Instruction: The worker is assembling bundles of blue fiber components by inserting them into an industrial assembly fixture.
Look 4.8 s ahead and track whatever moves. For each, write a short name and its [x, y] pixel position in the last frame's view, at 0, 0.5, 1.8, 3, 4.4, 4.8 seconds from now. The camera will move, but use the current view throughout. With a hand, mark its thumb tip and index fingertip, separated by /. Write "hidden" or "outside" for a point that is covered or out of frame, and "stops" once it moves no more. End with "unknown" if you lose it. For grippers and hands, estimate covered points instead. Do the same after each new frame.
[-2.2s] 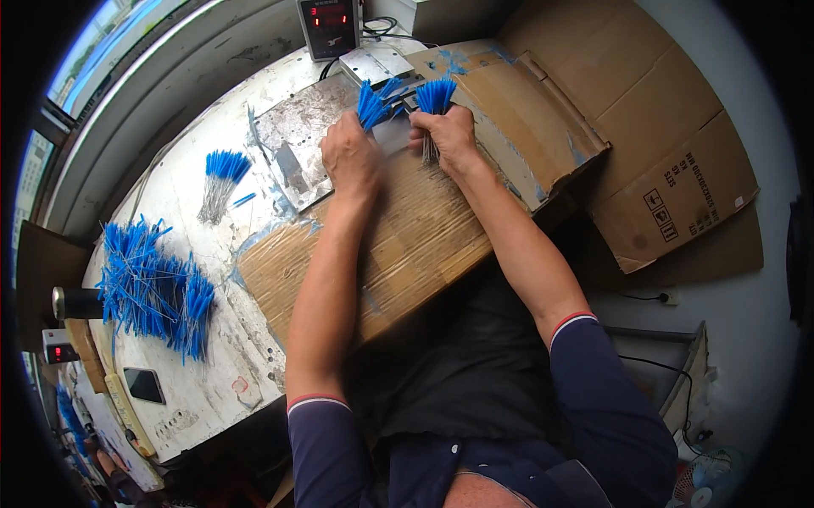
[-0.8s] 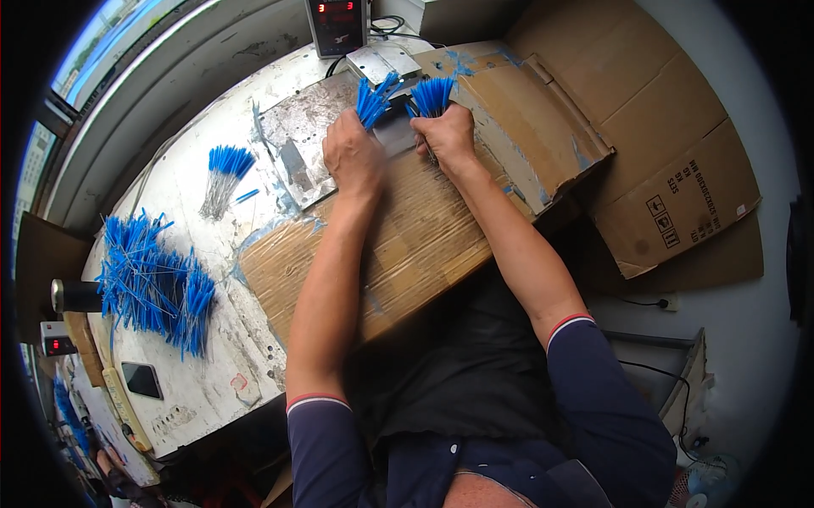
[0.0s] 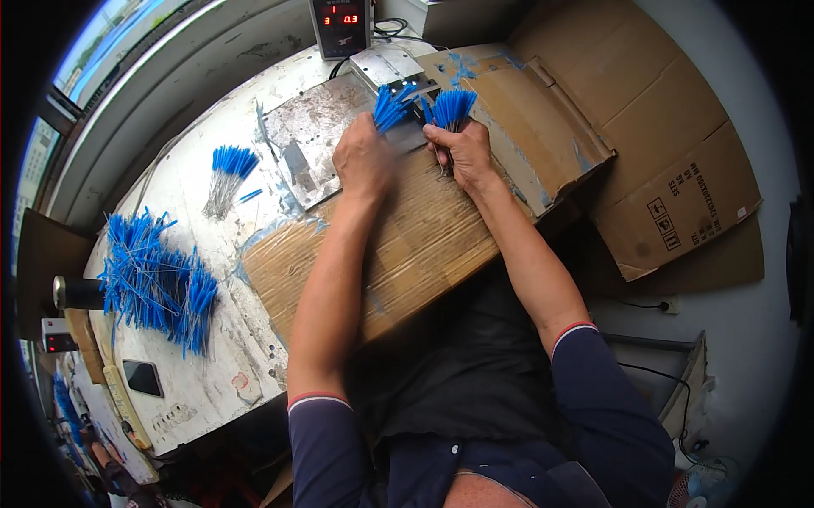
splayed bundle of blue-tipped wires: [387, 112] [371, 107] [395, 117] [388, 111] stops
right hand: [424, 130]/[429, 124] [418, 127]/[426, 125] [429, 129]/[435, 127] [429, 124]/[433, 123] [414, 115]/[422, 118] [426, 121]/[432, 119]

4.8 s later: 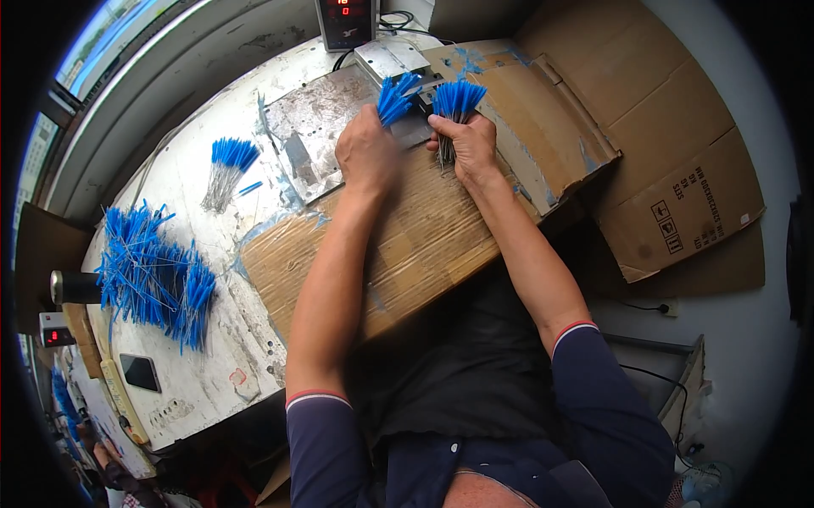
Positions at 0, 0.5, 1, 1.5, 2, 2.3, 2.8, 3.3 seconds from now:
splayed bundle of blue-tipped wires: [392, 103] [395, 104] [411, 97] [349, 93] [354, 96] [360, 96] [398, 102] [396, 104]
left hand: [379, 122]/[378, 118] [381, 125]/[378, 115] [400, 118]/[398, 105] [360, 105]/[358, 109] [361, 102]/[357, 104] [365, 106]/[357, 104] [383, 125]/[382, 116] [381, 125]/[381, 122]
right hand: [432, 116]/[438, 113] [429, 126]/[433, 121] [421, 138]/[423, 130] [432, 124]/[435, 124] [429, 118]/[434, 118] [428, 116]/[434, 116] [434, 120]/[440, 115] [429, 126]/[438, 123]

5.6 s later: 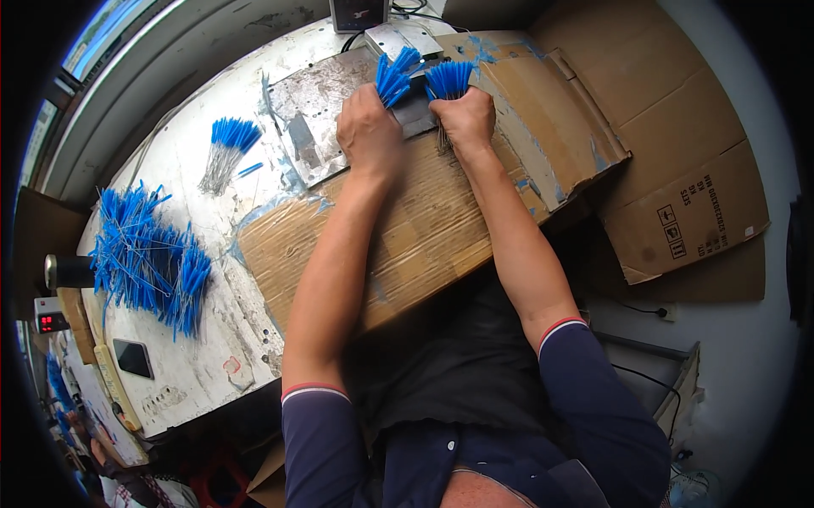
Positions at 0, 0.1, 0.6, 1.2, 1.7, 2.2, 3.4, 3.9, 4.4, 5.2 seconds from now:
splayed bundle of blue-tipped wires: [392, 83] [389, 83] [406, 90] [388, 83] [385, 82] [405, 89] [389, 84] [414, 97] [405, 92] [402, 139]
neat bundle of blue-tipped wires: [448, 91] [448, 91] [466, 99] [460, 102] [457, 92] [466, 99] [462, 98] [473, 100] [498, 76] [455, 55]
left hand: [380, 102]/[377, 97] [378, 99]/[376, 94] [390, 109]/[388, 105] [378, 107]/[375, 103] [376, 99]/[372, 97] [387, 109]/[386, 104] [382, 100]/[375, 94] [394, 114]/[394, 109] [385, 114]/[390, 104] [416, 156]/[416, 157]
right hand: [438, 106]/[450, 104] [433, 103]/[442, 106] [448, 102]/[453, 101] [440, 112]/[445, 109] [436, 101]/[443, 102] [447, 104]/[451, 102] [440, 101]/[445, 102] [450, 98]/[452, 101] [473, 71]/[473, 75] [431, 64]/[426, 74]

